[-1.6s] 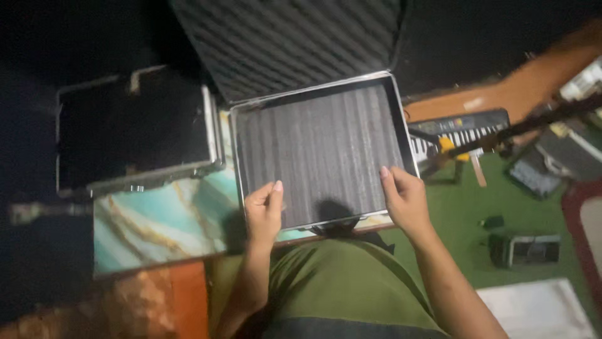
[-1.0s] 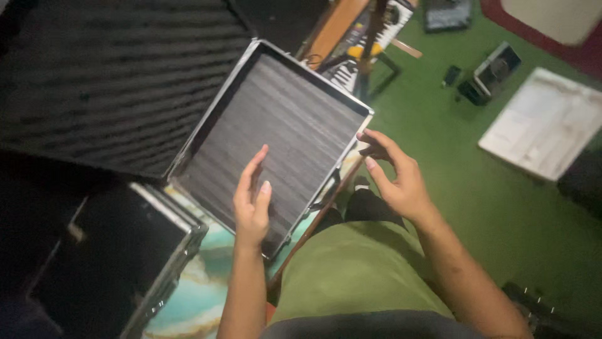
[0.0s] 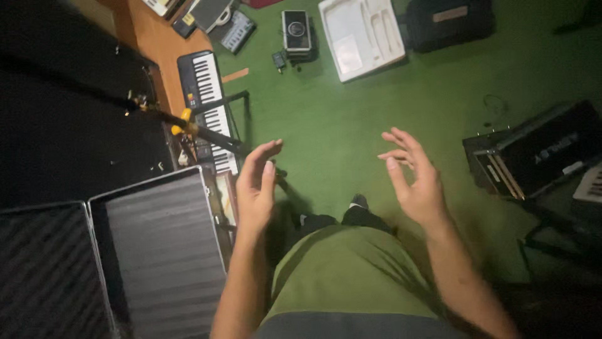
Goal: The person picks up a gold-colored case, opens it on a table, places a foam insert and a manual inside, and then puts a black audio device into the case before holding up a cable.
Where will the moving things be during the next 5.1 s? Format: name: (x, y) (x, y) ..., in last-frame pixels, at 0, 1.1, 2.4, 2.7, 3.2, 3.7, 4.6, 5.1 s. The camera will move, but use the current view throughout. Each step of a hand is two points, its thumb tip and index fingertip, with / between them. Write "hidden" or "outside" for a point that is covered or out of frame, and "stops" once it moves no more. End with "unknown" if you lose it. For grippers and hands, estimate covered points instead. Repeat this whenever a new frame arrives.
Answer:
left hand: (275, 164)/(274, 145) (372, 140)/(373, 122) (373, 30)/(363, 35) outside/(363, 0) outside outside outside outside
right hand: (392, 161)/(398, 131) (477, 169)/(480, 151) (488, 47)/(490, 68) (481, 14)/(483, 31) outside outside outside outside

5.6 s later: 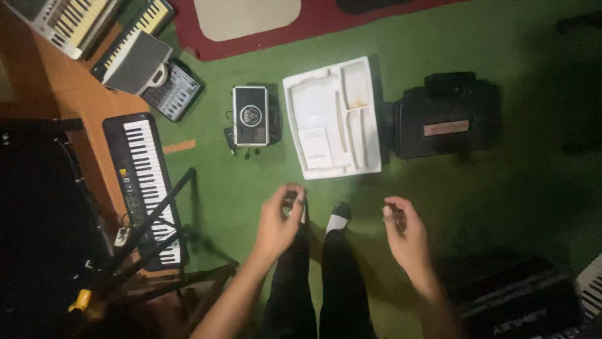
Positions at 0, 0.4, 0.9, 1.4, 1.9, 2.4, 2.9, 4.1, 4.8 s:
white foam insert with paper manual: (332, 119) (332, 119) (343, 139) (349, 133) (342, 127) (347, 125) (338, 136) (248, 55) (241, 29)
left hand: (299, 198)/(300, 193) (287, 158)/(287, 148) (290, 167)/(286, 154) (302, 157)/(297, 149) (313, 154)/(304, 148) (302, 157)/(290, 143) (278, 175)/(276, 166) (90, 274)/(24, 238) (73, 264)/outside
right hand: (386, 212)/(387, 204) (370, 167)/(375, 154) (370, 159)/(382, 141) (378, 150)/(388, 133) (374, 148)/(380, 131) (383, 155)/(390, 138) (380, 182)/(388, 165) (323, 253)/(340, 209) (310, 225)/(334, 177)

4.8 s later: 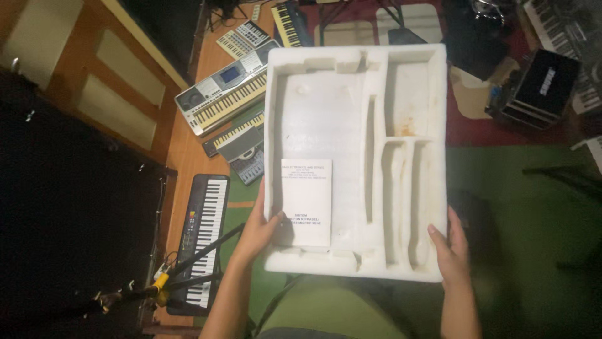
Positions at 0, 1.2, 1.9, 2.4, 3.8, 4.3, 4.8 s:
white foam insert with paper manual: (356, 162) outside outside outside outside outside outside
left hand: (280, 217)/(263, 178) outside outside outside outside outside outside
right hand: (430, 228)/(443, 206) (295, 299)/(278, 276) outside outside outside outside outside

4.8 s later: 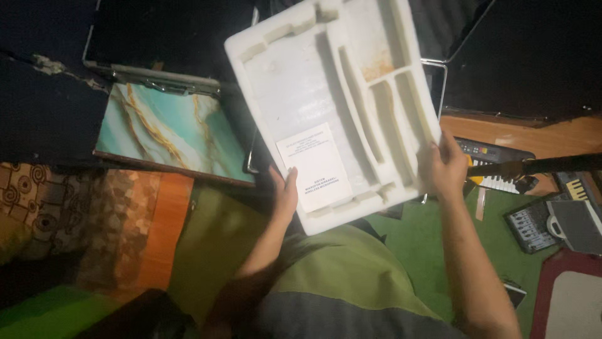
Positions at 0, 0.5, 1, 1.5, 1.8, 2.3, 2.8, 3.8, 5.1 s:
white foam insert with paper manual: (337, 109) (340, 109) (341, 115) (333, 107) (328, 105) (329, 99) (336, 102) stops
left hand: (292, 170)/(271, 167) (310, 172)/(306, 177) (321, 178)/(320, 193) (332, 174)/(332, 186) (330, 173)/(330, 184) (332, 171)/(329, 183) (258, 117)/(244, 100) (263, 126)/(245, 94) (259, 128)/(246, 95)
right hand: (432, 147)/(441, 129) (433, 103)/(437, 87) (413, 84)/(411, 71) (386, 67)/(386, 47) (374, 85)/(379, 56) (392, 137)/(410, 109) (401, 141)/(415, 115) (401, 141)/(415, 113) (404, 138)/(417, 109)

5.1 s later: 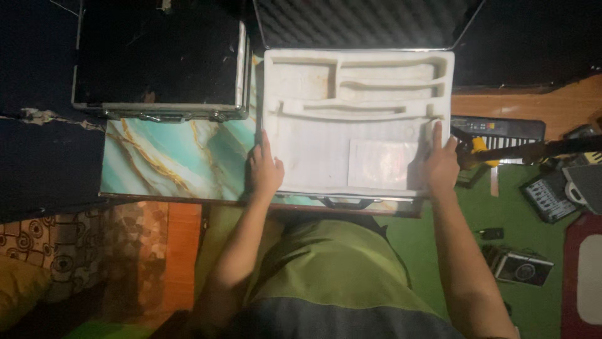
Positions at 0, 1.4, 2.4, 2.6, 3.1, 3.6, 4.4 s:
white foam insert with paper manual: (356, 122) (357, 138) (355, 127) (356, 126) (355, 127) (355, 128) (362, 144)
left hand: (277, 160)/(261, 131) (302, 89)/(289, 63) (310, 131)/(293, 95) (304, 125)/(284, 94) (318, 127)/(310, 112) (319, 132)/(316, 115) (316, 139)/(314, 128)
right hand: (428, 153)/(440, 122) (406, 96)/(422, 71) (393, 129)/(408, 95) (393, 127)/(405, 98) (388, 134)/(393, 120) (380, 134)/(385, 118) (401, 145)/(402, 135)

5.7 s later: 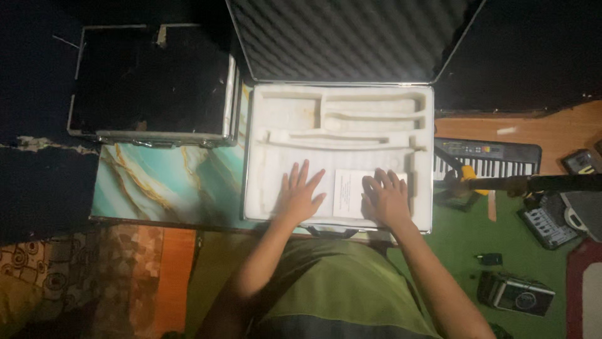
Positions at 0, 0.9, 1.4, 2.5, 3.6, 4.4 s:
left hand: (324, 196)/(322, 171) (322, 189)/(313, 163) (292, 188)/(284, 202) (294, 206)/(294, 204) outside outside
right hand: (366, 197)/(367, 179) (367, 193)/(375, 167) (402, 204)/(403, 212) (363, 319)/(368, 313) outside outside

